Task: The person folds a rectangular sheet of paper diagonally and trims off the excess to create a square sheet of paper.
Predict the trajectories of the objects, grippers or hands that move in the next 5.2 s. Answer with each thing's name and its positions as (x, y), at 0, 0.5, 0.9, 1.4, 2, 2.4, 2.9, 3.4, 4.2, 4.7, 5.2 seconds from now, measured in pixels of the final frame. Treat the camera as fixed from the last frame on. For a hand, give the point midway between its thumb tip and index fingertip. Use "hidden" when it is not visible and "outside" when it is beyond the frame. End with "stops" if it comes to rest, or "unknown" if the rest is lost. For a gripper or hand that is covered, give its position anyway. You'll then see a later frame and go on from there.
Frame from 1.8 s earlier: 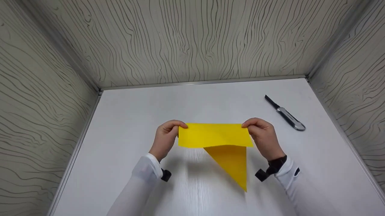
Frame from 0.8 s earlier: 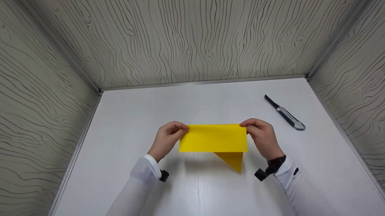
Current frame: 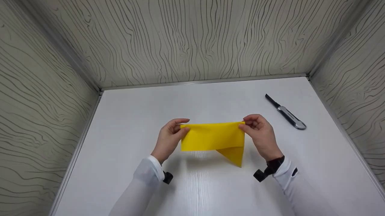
folded yellow paper: (217, 139) (216, 138) (215, 137) (212, 135) (209, 139) (209, 139) (208, 142) (207, 143) (207, 145) stops
left hand: (194, 130) (192, 129) (190, 128) (192, 128) (222, 130) (221, 131) (221, 131) (223, 130) (220, 132) stops
right hand: (246, 127) (247, 127) (246, 129) (243, 129) (231, 130) (228, 128) (227, 129) (227, 129) stops

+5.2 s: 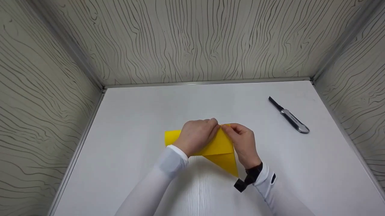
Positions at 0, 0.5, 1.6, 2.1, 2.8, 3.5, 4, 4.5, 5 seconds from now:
folded yellow paper: (212, 147) (212, 146) (215, 139) (214, 141) (214, 137) stops
left hand: (221, 134) (221, 135) (219, 137) (219, 138) (213, 138) (210, 139) (208, 138) stops
right hand: (228, 131) (229, 131) (234, 132) (233, 134) (233, 134) (237, 133) (239, 132) stops

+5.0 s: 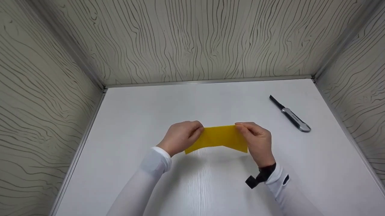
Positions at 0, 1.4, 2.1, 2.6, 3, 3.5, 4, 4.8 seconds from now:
left hand: (207, 136) (200, 136) (227, 133) (226, 135) (227, 136) (223, 136) (223, 136) (214, 136)
right hand: (242, 130) (252, 128) (230, 132) (232, 133) (229, 135) (233, 134) (234, 134) (240, 131)

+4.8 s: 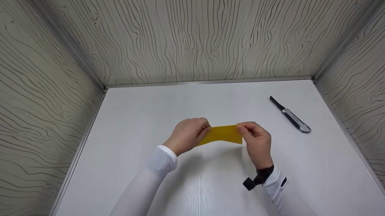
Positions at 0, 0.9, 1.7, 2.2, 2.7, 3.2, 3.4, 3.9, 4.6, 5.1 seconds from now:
folded yellow paper: (218, 134) (222, 134) (227, 134) (228, 136) (227, 133) (216, 142) (218, 139) (216, 140) (222, 134) (223, 140)
left hand: (215, 136) (205, 136) (200, 135) (198, 138) (194, 134) (228, 134) (228, 137) (224, 139) (210, 136) (197, 137)
right hand: (241, 131) (251, 130) (260, 126) (260, 127) (259, 128) (235, 133) (231, 134) (233, 134) (248, 129) (249, 130)

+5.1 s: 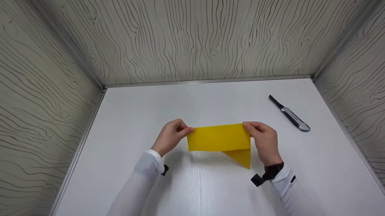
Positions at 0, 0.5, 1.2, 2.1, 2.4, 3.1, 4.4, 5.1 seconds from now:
folded yellow paper: (222, 139) (217, 153) (216, 156) (216, 157) (215, 153) (208, 141) stops
left hand: (196, 136) (192, 142) (191, 146) (193, 143) (215, 157) stops
right hand: (249, 129) (239, 142) (239, 146) (230, 158) (226, 158) (221, 163) (264, 129) (287, 127)

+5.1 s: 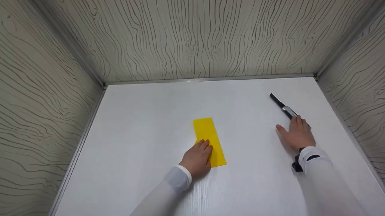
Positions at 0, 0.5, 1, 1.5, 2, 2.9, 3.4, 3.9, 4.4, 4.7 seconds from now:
folded yellow paper: (211, 141) (211, 141) (211, 141) (211, 141) (211, 141) (209, 144) (210, 150) stops
black and silver utility knife: (291, 114) (269, 122) (256, 133) (255, 133) (254, 133) (252, 133) (249, 140) (249, 145) stops
right hand: (290, 126) (270, 136) (261, 149) (262, 142) (261, 139) (259, 142) (254, 147) (254, 152) stops

